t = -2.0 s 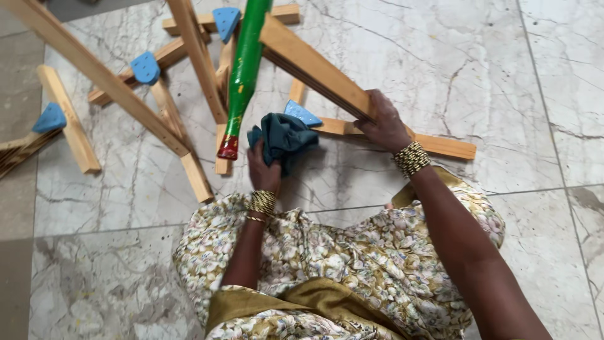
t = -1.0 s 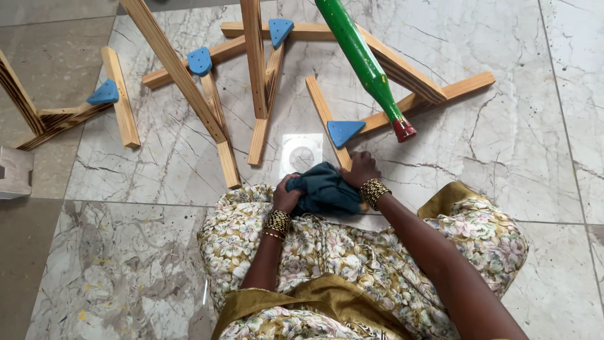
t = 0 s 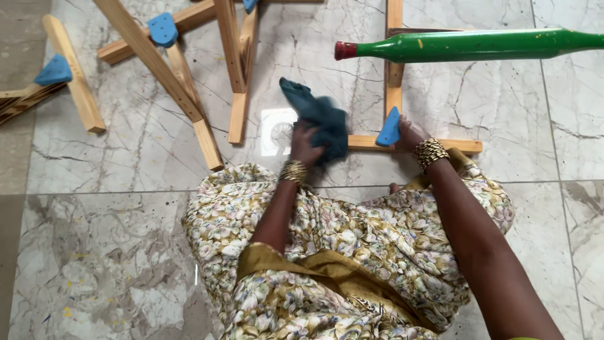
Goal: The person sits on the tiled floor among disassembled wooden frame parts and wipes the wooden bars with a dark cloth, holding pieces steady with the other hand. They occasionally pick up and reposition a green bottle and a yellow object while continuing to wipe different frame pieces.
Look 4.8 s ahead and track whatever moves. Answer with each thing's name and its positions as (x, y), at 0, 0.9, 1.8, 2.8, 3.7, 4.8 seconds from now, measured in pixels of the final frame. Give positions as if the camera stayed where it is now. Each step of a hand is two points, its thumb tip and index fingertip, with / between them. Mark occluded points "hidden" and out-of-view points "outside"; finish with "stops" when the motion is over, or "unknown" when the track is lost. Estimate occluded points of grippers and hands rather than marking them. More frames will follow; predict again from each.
dark teal cloth: (319, 121) (289, 121) (347, 126) (355, 114) (326, 130) (344, 133)
wooden walker frame with dark green handle: (394, 80) (362, 74) (359, 58) (359, 58) (359, 58) (364, 63)
left hand: (330, 144)/(321, 118) (297, 154)/(282, 128) (313, 130)/(313, 108) (313, 132)/(317, 121) (317, 121)/(325, 118) (354, 79)/(311, 58)
right hand: (388, 147)/(398, 112) (355, 147)/(362, 109) (363, 116)/(357, 104) (382, 96)/(369, 97) (338, 137)/(346, 106) (352, 152)/(350, 135)

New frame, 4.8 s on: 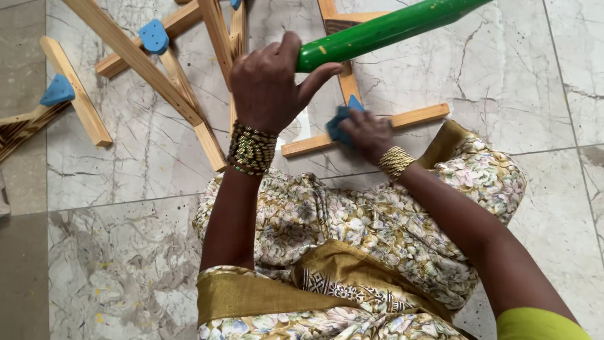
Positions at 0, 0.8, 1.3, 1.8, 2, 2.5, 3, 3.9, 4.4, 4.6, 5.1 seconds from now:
dark teal cloth: (342, 126) (344, 137) (340, 46) (372, 122) (359, 146) (338, 36) outside (365, 137) (308, 145) (289, 136) (297, 139)
wooden walker frame with dark green handle: (351, 52) (349, 61) (359, 50) (358, 44) (354, 43) (354, 92) (349, 49) (347, 57) (347, 50) (345, 49) (369, 46)
left hand: (338, 69)/(293, 53) (360, 64)/(326, 20) (365, 82)/(330, 31) (361, 69)/(325, 25) (355, 71)/(317, 22) (321, 42)/(304, 47) (336, 42)/(303, 36) (333, 52)/(294, 43) (316, 150)/(307, 139) (282, 145)/(282, 139) (273, 150)/(275, 142)
right hand: (351, 144)/(348, 127) (302, 150)/(300, 128) (342, 99)/(333, 78) (352, 141)/(347, 134) (378, 155)/(359, 142) (335, 51)/(316, 23) outside (369, 136)/(371, 112) (322, 166)/(320, 120) (333, 128)/(338, 100) (369, 121)/(377, 78)

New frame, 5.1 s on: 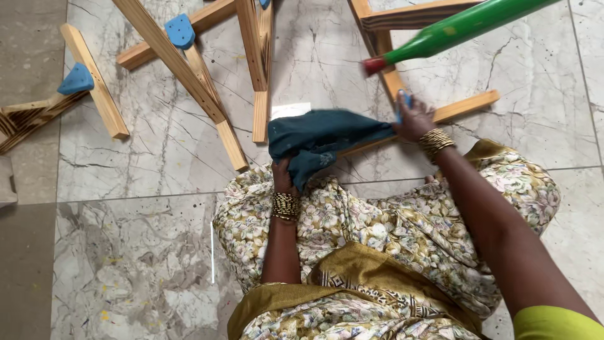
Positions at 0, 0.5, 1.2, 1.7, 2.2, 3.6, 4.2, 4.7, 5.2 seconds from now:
dark teal cloth: (316, 140) (333, 143) (290, 145) (312, 144) (328, 120) (306, 136) (315, 139) (243, 146) (272, 129)
wooden walker frame with dark green handle: (396, 52) (415, 44) (420, 33) (480, 37) (462, 47) (424, 61) (414, 69) (413, 70) (419, 64)
left hand: (292, 150)/(293, 142) (340, 178)/(335, 143) (298, 142)/(283, 138) (318, 145)/(305, 137) (341, 128)/(325, 110) (305, 136)/(308, 116) (318, 137)/(318, 116) (259, 138)/(240, 140) (283, 127)/(268, 128)
right hand: (387, 126)/(398, 84) (352, 154)/(345, 136) (373, 155)/(369, 147) (450, 64)/(481, 38) (416, 78)/(426, 57) (402, 77)/(412, 60) (396, 81)/(399, 72) (393, 79)/(392, 75) (391, 82)/(389, 79)

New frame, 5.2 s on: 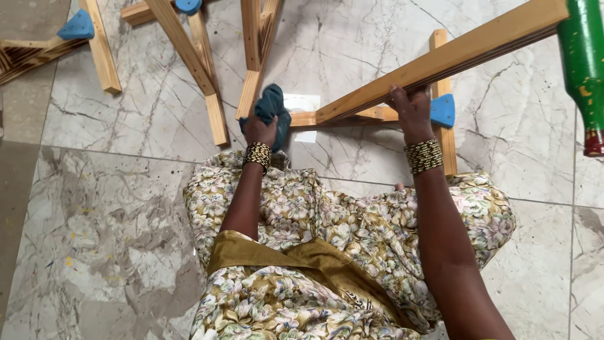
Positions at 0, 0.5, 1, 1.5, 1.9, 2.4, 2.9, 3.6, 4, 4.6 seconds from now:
dark teal cloth: (271, 113) (363, 123) (376, 107) (318, 164) (543, 56) (343, 119) (337, 120) (328, 122) (326, 129) (455, 123)
wooden walker frame with dark green handle: (425, 74) (441, 64) (434, 77) (445, 75) (438, 83) (452, 71) (448, 82) (439, 67) (449, 69) (567, 57)
wooden walker frame with light green handle: (254, 28) (254, 28) (254, 28) (254, 28) (254, 28) (254, 28) (254, 28) (254, 28) (254, 28) (265, 10)
left hand: (282, 113)/(268, 111) (345, 110)/(356, 103) (291, 134)/(286, 110) (301, 137)/(295, 116) (307, 139)/(301, 119) (310, 135)/(305, 114) (314, 141)/(309, 120) (309, 127)/(299, 103) (300, 121)/(296, 114) (282, 117)/(255, 99)
right hand: (394, 87)/(393, 83) (371, 135)/(378, 106) (386, 128)/(389, 102) (334, 169)/(324, 146) (507, 52)/(516, 21) (336, 133)/(337, 118) unknown

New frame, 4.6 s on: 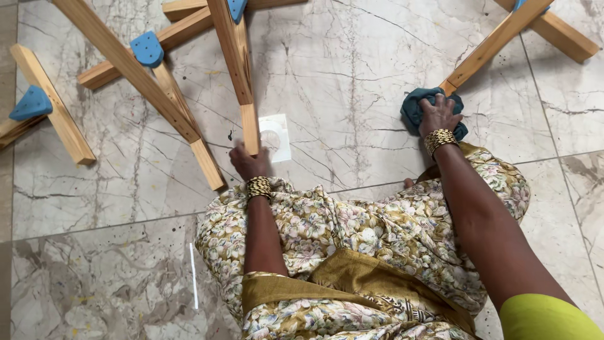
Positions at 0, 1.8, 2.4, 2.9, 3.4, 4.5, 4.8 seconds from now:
dark teal cloth: (427, 110) (362, 7) (313, 145) (453, 138) (324, 69) (399, 122) (412, 94)
wooden walker frame with dark green handle: (505, 33) (499, 42) (499, 42) (539, 61) (549, 53) stops
wooden walker frame with light green handle: (233, 47) (320, 73) (324, 67) (325, 61) (339, 70) (343, 59) (350, 53)
left hand: (264, 144)/(233, 134) (264, 166)/(263, 153) (267, 171)/(262, 151) (269, 174)/(262, 149) (273, 167)/(275, 145) (272, 162)/(274, 133) (262, 167)/(259, 140)
right hand: (423, 116)/(415, 97) (358, 17)/outside (314, 160)/(309, 146) (439, 143)/(442, 132) (343, 104)/(331, 85) (411, 122)/(395, 105) (421, 100)/(419, 75)

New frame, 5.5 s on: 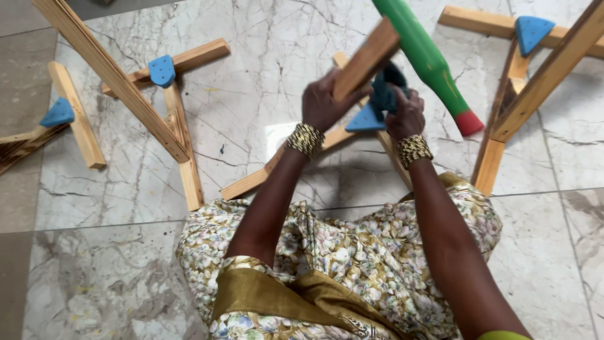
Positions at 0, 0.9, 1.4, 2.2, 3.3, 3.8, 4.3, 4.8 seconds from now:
dark teal cloth: (388, 89) (366, 165) outside (462, 86) (313, 185) (378, 109) (345, 66) (395, 120)
wooden walker frame with light green handle: (351, 83) (366, 82) (367, 81) (357, 86) (351, 99) (361, 101) (363, 114) (355, 98)
left hand: (369, 90)/(348, 78) (354, 74)/(353, 90) (375, 72)/(368, 86) (369, 71)/(362, 77) (355, 86)/(352, 97) (367, 93)/(363, 97) (380, 113)/(373, 96) (363, 95)/(355, 78)
right hand: (391, 110)/(388, 81) (396, 217)/(375, 180) (419, 8)/outside (491, 130)/(475, 105) (312, 192)/(305, 173) (358, 116)/(370, 105) (340, 87)/(345, 77) (387, 147)/(383, 125)

